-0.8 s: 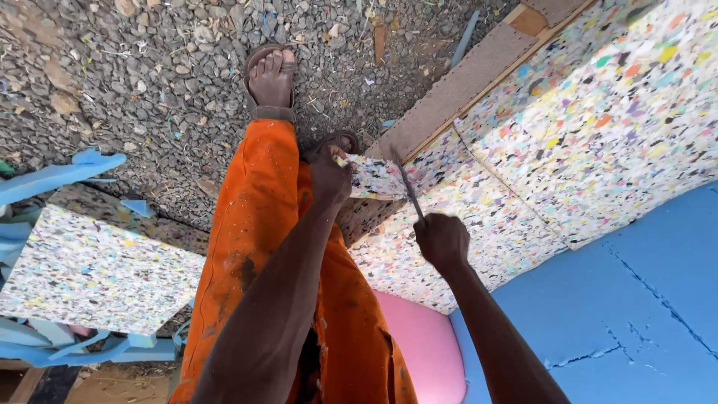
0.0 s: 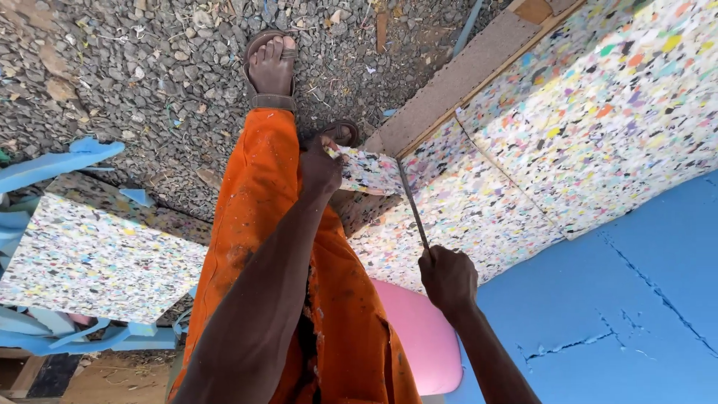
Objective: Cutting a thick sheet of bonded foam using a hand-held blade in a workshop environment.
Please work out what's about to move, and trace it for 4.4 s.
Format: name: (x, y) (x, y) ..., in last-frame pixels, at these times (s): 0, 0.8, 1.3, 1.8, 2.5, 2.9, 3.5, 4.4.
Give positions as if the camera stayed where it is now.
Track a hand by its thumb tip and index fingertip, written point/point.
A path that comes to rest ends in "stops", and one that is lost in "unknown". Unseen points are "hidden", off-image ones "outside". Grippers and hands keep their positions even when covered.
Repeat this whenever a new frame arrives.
long knife: (416, 215) (404, 183) (406, 184) (402, 183) (409, 215) (405, 221) (402, 219) (383, 201)
speckled bonded foam strip: (368, 171) (366, 174) (368, 175) (364, 176) (356, 171) (353, 178) (349, 172) (412, 124)
left hand: (344, 152)/(333, 148) (342, 155)/(330, 151) (338, 156)/(326, 152) (334, 155)/(320, 151) (326, 156)/(314, 150) (324, 158)/(311, 151) (321, 155)/(309, 148) (395, 176)/(360, 174)
right hand: (422, 249)/(427, 268) (412, 213)/(418, 227) (410, 210)/(418, 222) (409, 210)/(419, 225) (420, 254)/(427, 273) (419, 266)/(423, 276) (406, 254)/(411, 273) (367, 228)/(366, 234)

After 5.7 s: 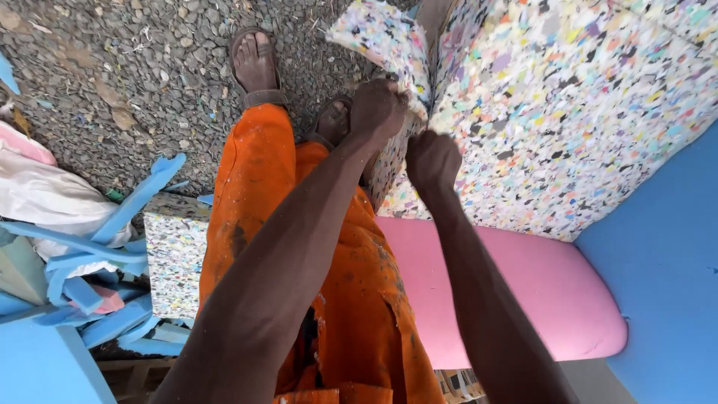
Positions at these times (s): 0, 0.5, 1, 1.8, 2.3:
long knife: (431, 110) (424, 136) (425, 140) (425, 112) (423, 111)
speckled bonded foam strip: (388, 45) (390, 53) (386, 53) (386, 64) (378, 55)
left hand: (406, 92)/(397, 103) (398, 110)/(389, 118) (392, 100)/(382, 116) (387, 113)/(378, 124) (377, 120)/(376, 111)
right hand: (418, 164)/(423, 170) (405, 182)/(412, 189) (410, 195)/(413, 203) (411, 156)/(417, 174) (416, 173)/(417, 179)

